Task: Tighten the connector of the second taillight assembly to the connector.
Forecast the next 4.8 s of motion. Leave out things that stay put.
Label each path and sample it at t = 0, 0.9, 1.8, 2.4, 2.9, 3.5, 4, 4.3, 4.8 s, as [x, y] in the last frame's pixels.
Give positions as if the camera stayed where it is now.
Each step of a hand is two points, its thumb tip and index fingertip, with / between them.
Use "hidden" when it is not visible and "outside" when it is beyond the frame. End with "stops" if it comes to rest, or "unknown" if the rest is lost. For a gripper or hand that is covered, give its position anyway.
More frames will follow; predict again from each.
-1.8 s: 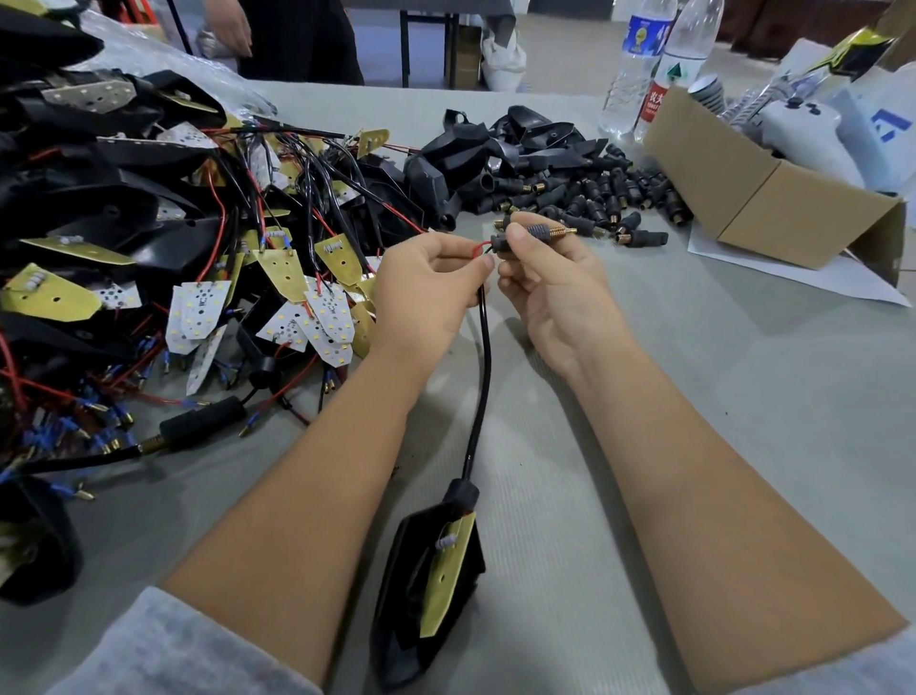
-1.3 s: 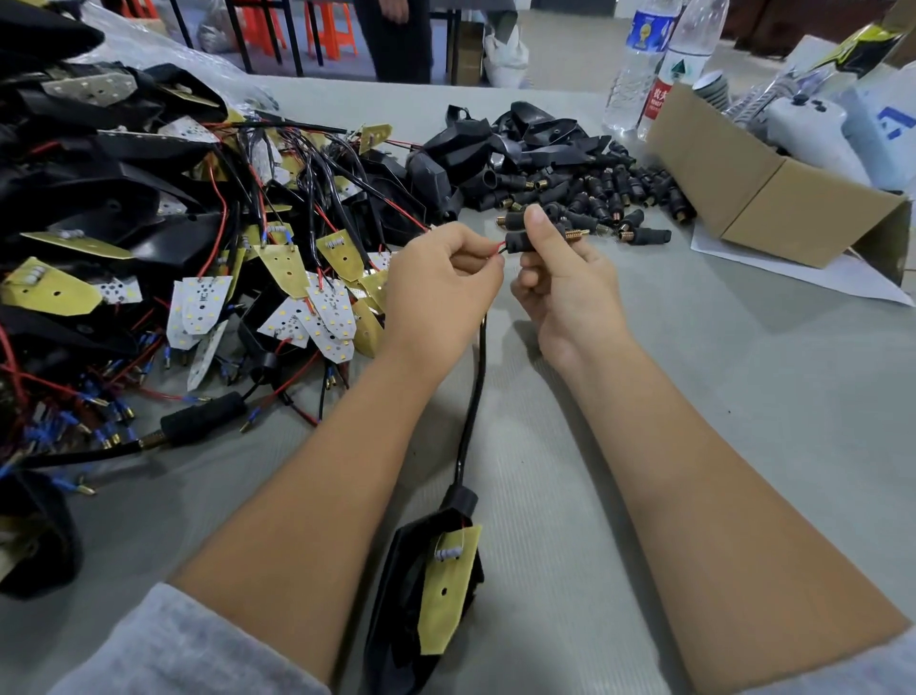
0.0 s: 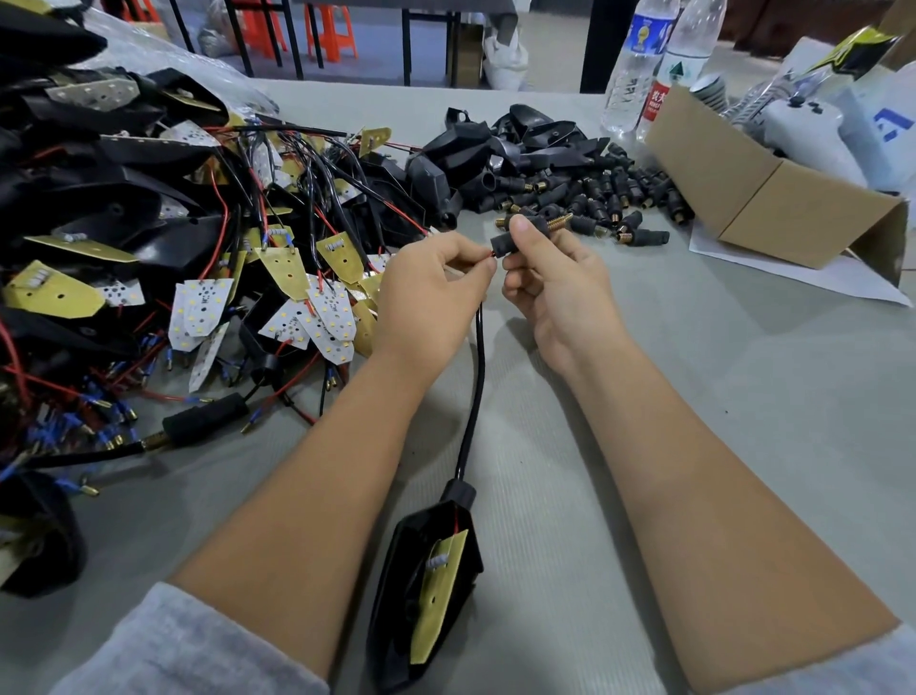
black taillight assembly with LED board and cable: [426, 588] [427, 600] [432, 586] [434, 589] [433, 593] [428, 564] [427, 564] [427, 567] [426, 574]
left hand: [487, 259]/[495, 267] [479, 242]/[486, 260] [491, 231]/[510, 274] [489, 241]/[504, 275] [486, 238]/[495, 267] [471, 246]/[480, 253] [475, 254]/[482, 256] stops
right hand: [511, 223]/[517, 244] [507, 222]/[507, 247] [523, 213]/[491, 238] [521, 211]/[493, 238] [519, 218]/[494, 236] [507, 228]/[509, 235] [501, 232]/[507, 254] [519, 222]/[516, 242] [501, 236]/[508, 251]

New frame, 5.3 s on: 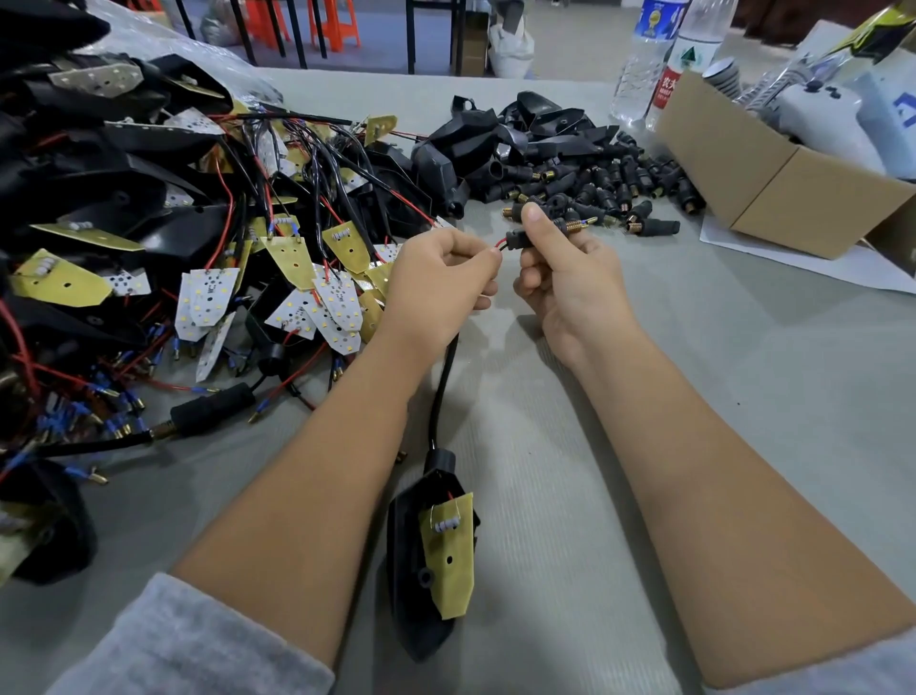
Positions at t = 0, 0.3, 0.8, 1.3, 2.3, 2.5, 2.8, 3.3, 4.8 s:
black taillight assembly with LED board and cable: [432, 556] [431, 548] [436, 540] [433, 540] [430, 538] [429, 533] [429, 541] [434, 494] [464, 362]
black rubber connector with brass thread: [541, 235] [541, 240] [551, 238] [529, 219] [539, 227] stops
left hand: [490, 252]/[489, 258] [491, 255]/[496, 260] [505, 256]/[511, 260] [477, 238]/[488, 239] [498, 254]/[493, 208] [498, 252]/[491, 220] [499, 244]/[499, 229] [511, 266]/[512, 281] [510, 266]/[523, 304]
right hand: [521, 209]/[529, 238] [508, 229]/[526, 242] [519, 212]/[545, 246] [527, 214]/[529, 220] [518, 212]/[525, 242] [512, 214]/[518, 243] [524, 205]/[524, 242] [506, 218]/[514, 250] [509, 221]/[516, 258]

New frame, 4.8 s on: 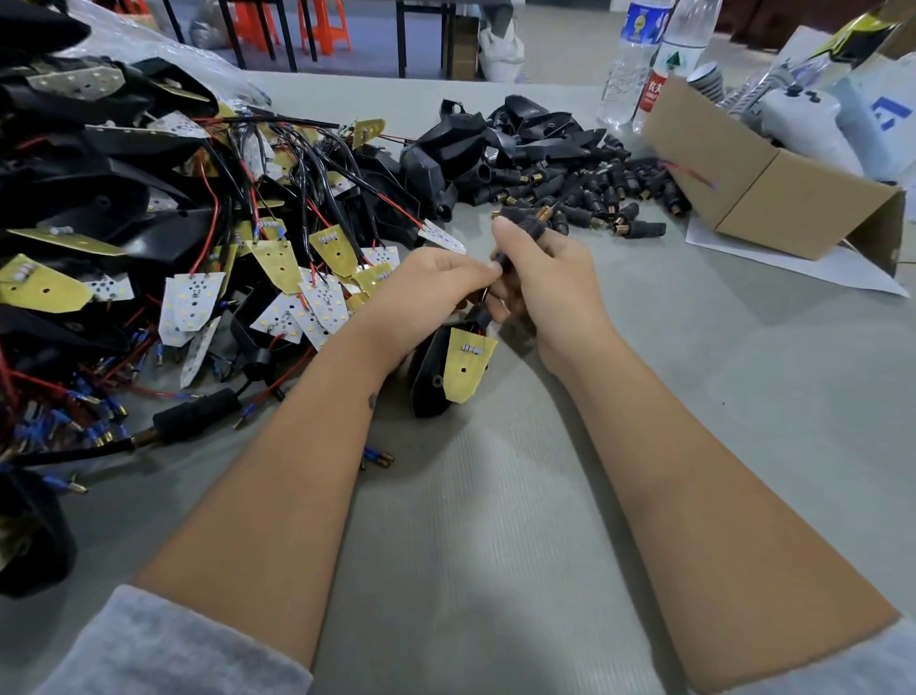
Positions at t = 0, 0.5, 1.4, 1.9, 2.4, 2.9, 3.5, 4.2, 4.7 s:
black taillight assembly with LED board and cable: [451, 364] [449, 344] [468, 252] [464, 267] [463, 247] [456, 254] [452, 258] [464, 243] [463, 237]
black rubber connector with brass thread: [521, 226] [520, 238] [562, 215] [554, 217] [570, 220] [560, 227] [552, 236] [567, 223] [570, 229]
left hand: [496, 267]/[509, 305] [491, 269]/[503, 296] [476, 261]/[490, 226] [447, 256]/[484, 210] [456, 229]/[465, 218] [451, 244]/[467, 215] [446, 244]/[469, 225] [460, 230]/[454, 221] [453, 221]/[453, 212]
right hand: [494, 223]/[501, 260] [493, 221]/[495, 257] [526, 209]/[530, 216] [507, 227]/[511, 221] [522, 214]/[520, 226] [593, 201]/[534, 218] [566, 204]/[541, 217] [510, 217]/[505, 205] [508, 225]/[510, 219]

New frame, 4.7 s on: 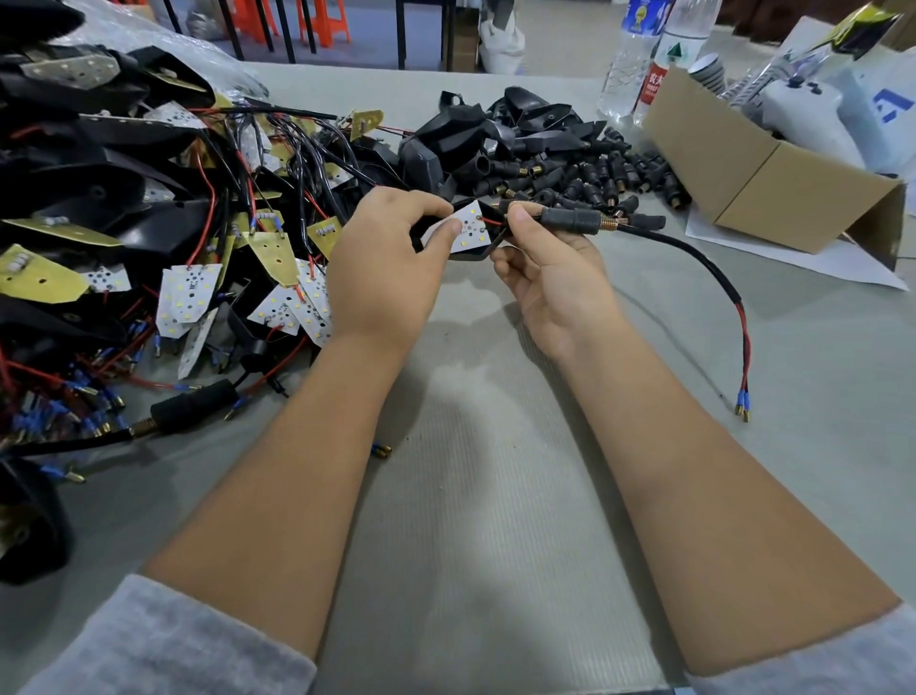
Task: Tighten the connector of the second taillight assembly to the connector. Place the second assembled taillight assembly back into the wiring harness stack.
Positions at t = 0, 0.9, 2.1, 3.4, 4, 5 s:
black taillight assembly with LED board and cable: [461, 229] [456, 238] [443, 238] [406, 188] [431, 210] [459, 230]
black rubber connector with brass thread: [568, 221] [556, 221] [536, 234] [497, 210] [527, 226] [551, 226]
left hand: [451, 212]/[452, 204] [452, 212]/[434, 207] [452, 209]/[443, 211] [385, 195]/[403, 198] [421, 196]/[399, 188] [452, 211]/[460, 229]
right hand: [506, 216]/[508, 211] [500, 224]/[496, 219] [595, 219]/[589, 224] [571, 216]/[568, 221] [585, 191]/[558, 203] [492, 238]/[525, 207]

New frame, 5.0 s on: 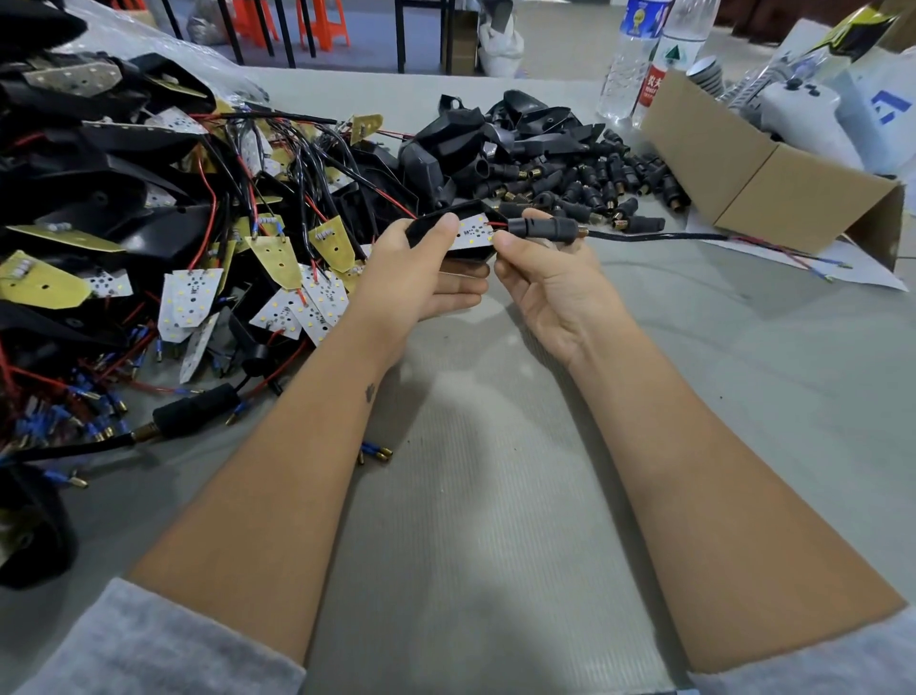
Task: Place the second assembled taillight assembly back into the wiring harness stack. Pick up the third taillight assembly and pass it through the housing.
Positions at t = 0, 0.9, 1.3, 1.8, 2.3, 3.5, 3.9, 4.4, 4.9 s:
black taillight assembly with LED board and cable: [458, 234] [406, 206] [352, 185] [320, 192] outside hidden hidden hidden hidden
black rubber connector with brass thread: [550, 229] [495, 228] [451, 215] [418, 237] [82, 150] hidden hidden hidden hidden
yellow and white LED board with cable: [360, 181] [360, 181] [360, 181] [360, 181] [360, 181] [360, 181] [360, 181] [402, 190] [482, 238]
left hand: [451, 215]/[460, 232] [384, 182]/[402, 204] [323, 160]/[338, 189] [303, 173]/[325, 188] [33, 0]/[95, 57] [474, 224]/[492, 234] [434, 240]/[468, 235] [408, 259]/[453, 205] [480, 231]/[477, 249]
right hand: [491, 241]/[523, 210] [539, 243]/[527, 226] [492, 238]/[482, 249] [457, 255]/[453, 258] [78, 231]/[153, 286] [460, 280]/[435, 273] [417, 282]/[406, 235] [503, 243]/[499, 227] [603, 158]/[559, 159]

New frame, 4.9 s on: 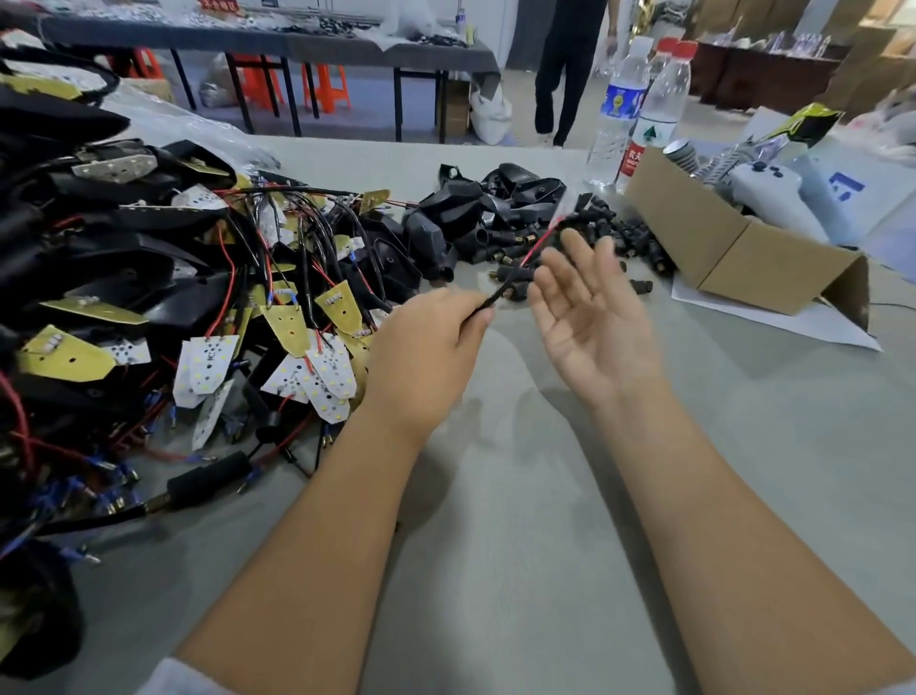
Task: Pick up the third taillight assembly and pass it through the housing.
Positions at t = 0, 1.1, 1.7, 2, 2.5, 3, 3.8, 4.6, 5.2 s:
yellow and white LED board with cable: [485, 304] [563, 307] [598, 292] [578, 257] [459, 175] [460, 198] [593, 248] [653, 286] [676, 324]
empty black plastic housing: hidden hidden hidden hidden hidden hidden [462, 316] [492, 330] [479, 329]
bunch of black plastic housings: [455, 208] [455, 208] [455, 208] [455, 208] [449, 217] [455, 259] [487, 273] stops
left hand: [485, 303]/[482, 317] [484, 315]/[480, 342] [473, 308]/[478, 317] [452, 290]/[453, 306] [387, 258]/[408, 273] [388, 258]/[408, 273] [477, 308]/[489, 314] [498, 341]/[480, 298] [484, 333]/[472, 321]
right hand: [597, 240]/[557, 238] [654, 270]/[635, 283] [526, 277]/[509, 299] [512, 246]/[502, 237] [428, 176]/[442, 133] [447, 282]/[450, 263] [479, 286]/[476, 305] [573, 280]/[557, 291] [604, 273]/[581, 270]

